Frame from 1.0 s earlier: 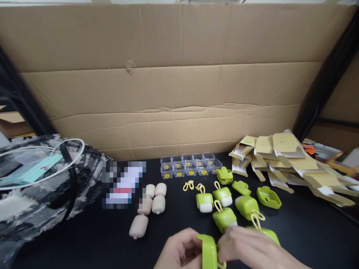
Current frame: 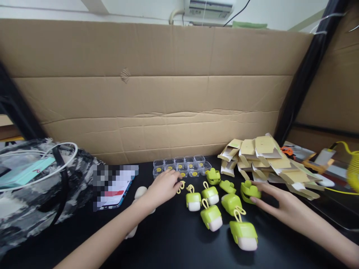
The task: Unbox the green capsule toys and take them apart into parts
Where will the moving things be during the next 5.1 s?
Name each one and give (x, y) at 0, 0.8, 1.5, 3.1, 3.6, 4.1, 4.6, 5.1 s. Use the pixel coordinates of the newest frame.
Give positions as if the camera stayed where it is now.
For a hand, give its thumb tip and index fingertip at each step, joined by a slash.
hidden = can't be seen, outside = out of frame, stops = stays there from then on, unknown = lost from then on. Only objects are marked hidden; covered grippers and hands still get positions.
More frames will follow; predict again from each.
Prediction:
green toy shell: (250, 190) (244, 183) (239, 177) stops
green toy shell: (250, 197) (244, 190) (239, 184) stops
green toy shell: (193, 199) (188, 197) (192, 248) (210, 239) (210, 243) (204, 240) (187, 237) (191, 245)
pale capsule body: (194, 206) (188, 205) hidden (171, 259) (147, 230) (147, 224) stops
yellow hanging loop: (191, 188) (188, 185) hidden hidden hidden hidden (198, 232) (201, 243)
left hand: (179, 182)/(182, 183) (189, 208)/(192, 189) (198, 231)/(202, 230) outside/(173, 247) (138, 241)/(151, 231) (155, 237)/(163, 221) (192, 242)/(190, 232) (197, 249)/(195, 243)
right hand: (253, 198)/(248, 188) (216, 196)/(205, 183) outside/(180, 250) outside/(211, 228) outside/(210, 229) (208, 265)/(201, 229) (199, 244)/(200, 232) (200, 267)/(198, 245)

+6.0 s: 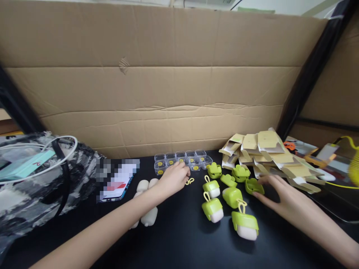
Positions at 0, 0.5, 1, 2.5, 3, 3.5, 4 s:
green toy shell: (212, 208) (211, 210) (201, 204) (196, 242) (202, 238) (209, 233) (221, 234)
pale capsule body: (217, 216) (217, 218) (205, 212) hidden hidden (193, 252) (166, 182)
yellow hanging loop: (207, 197) (203, 193) (199, 191) hidden hidden hidden (230, 226)
left hand: (186, 175)/(189, 178) (200, 217)/(193, 227) (189, 212)/(192, 211) (204, 244)/(205, 235) unknown
right hand: (255, 192)/(257, 186) (216, 220)/(207, 203) (210, 213)/(198, 202) unknown

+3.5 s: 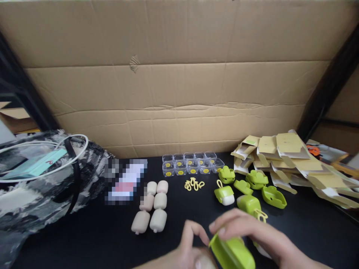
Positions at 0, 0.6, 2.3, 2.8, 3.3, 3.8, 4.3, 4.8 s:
green toy shell: (232, 253) (257, 263) hidden hidden (235, 238) (219, 172) (214, 180) (215, 179)
pale capsule body: (204, 262) (176, 183) stops
pale capsule body: (228, 200) (228, 200) (228, 200) (228, 200) (228, 200) (228, 200) (228, 200) (219, 215)
yellow hanging loop: hidden (259, 249) hidden hidden (211, 238) (193, 180) hidden hidden
left hand: outside/(214, 250) (176, 188)/(181, 181) unknown
right hand: outside/(221, 241) outside/(234, 248) unknown

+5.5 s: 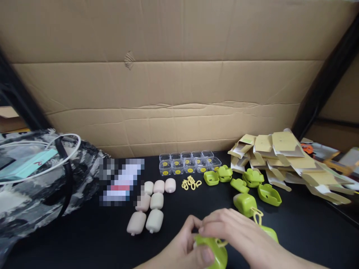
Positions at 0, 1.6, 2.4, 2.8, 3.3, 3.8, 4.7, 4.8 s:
green toy shell: (213, 252) (227, 261) (237, 247) (231, 252) (217, 243) (204, 232) (219, 245) (228, 245)
pale capsule body: (197, 247) hidden (172, 202) (170, 201) stops
yellow hanging loop: (222, 243) hidden hidden hidden (230, 241) (218, 230) (202, 226) (200, 225)
left hand: (208, 254)/(208, 234) (216, 266)/(212, 255) (167, 208)/(176, 201) (163, 208)/(176, 195) (220, 249)/(221, 254) (213, 233)/(206, 233) (217, 253)/(210, 251) (208, 228)/(203, 231)
right hand: outside/(201, 244) outside outside/(224, 240) outside/(218, 251) (217, 261)/(218, 232) (221, 232)/(215, 230) (222, 261)/(199, 252) (227, 253)/(211, 244)

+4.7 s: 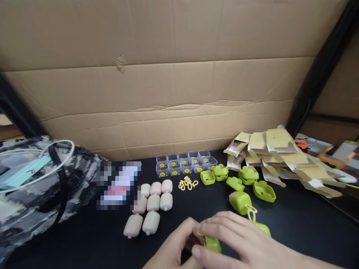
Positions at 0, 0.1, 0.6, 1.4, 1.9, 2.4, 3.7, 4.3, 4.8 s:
green toy shell: (212, 244) (219, 243) (211, 202) (215, 190) stops
green toy shell: (262, 229) (262, 229) (262, 229) (262, 229) (255, 231) (223, 241) (218, 257) (215, 238) (214, 237)
pale capsule body: (258, 246) (258, 246) (258, 246) (258, 246) (254, 244) hidden (204, 262) (166, 226) (165, 221)
yellow hanging loop: (201, 225) (199, 225) (186, 181) hidden hidden hidden hidden hidden hidden
yellow hanging loop: (251, 214) hidden hidden hidden hidden (218, 230) (229, 248) (224, 227) (222, 227)
left hand: (210, 251)/(204, 249) (201, 227)/(197, 230) (182, 179)/(185, 183) (200, 255)/(210, 253) (202, 251)/(211, 258) (209, 244)/(214, 221) (215, 257)/(210, 223) (159, 237)/(174, 222) (156, 229)/(172, 216)
right hand: (214, 259)/(191, 251) (218, 251)/(204, 243) (213, 212)/(216, 211) (218, 194)/(219, 196) (257, 244)/(250, 221) (229, 265)/(216, 238) unknown

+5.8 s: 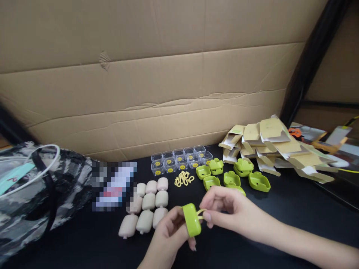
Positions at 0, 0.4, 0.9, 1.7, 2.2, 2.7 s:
green toy shell: (191, 220) (194, 227) (208, 246) (211, 178) (213, 181) (213, 181)
yellow hanging loop: (201, 214) (202, 221) (192, 198) (183, 177) hidden hidden
left hand: (197, 220)/(195, 219) (203, 230)/(200, 228) (217, 245)/(208, 236) (183, 180)/(179, 179) (209, 208)/(203, 177) (211, 199)/(208, 167)
right hand: (202, 220)/(202, 213) (201, 226)/(209, 221) outside/(187, 215) (209, 186)/(211, 183) (224, 171)/(220, 170) (239, 205)/(231, 191)

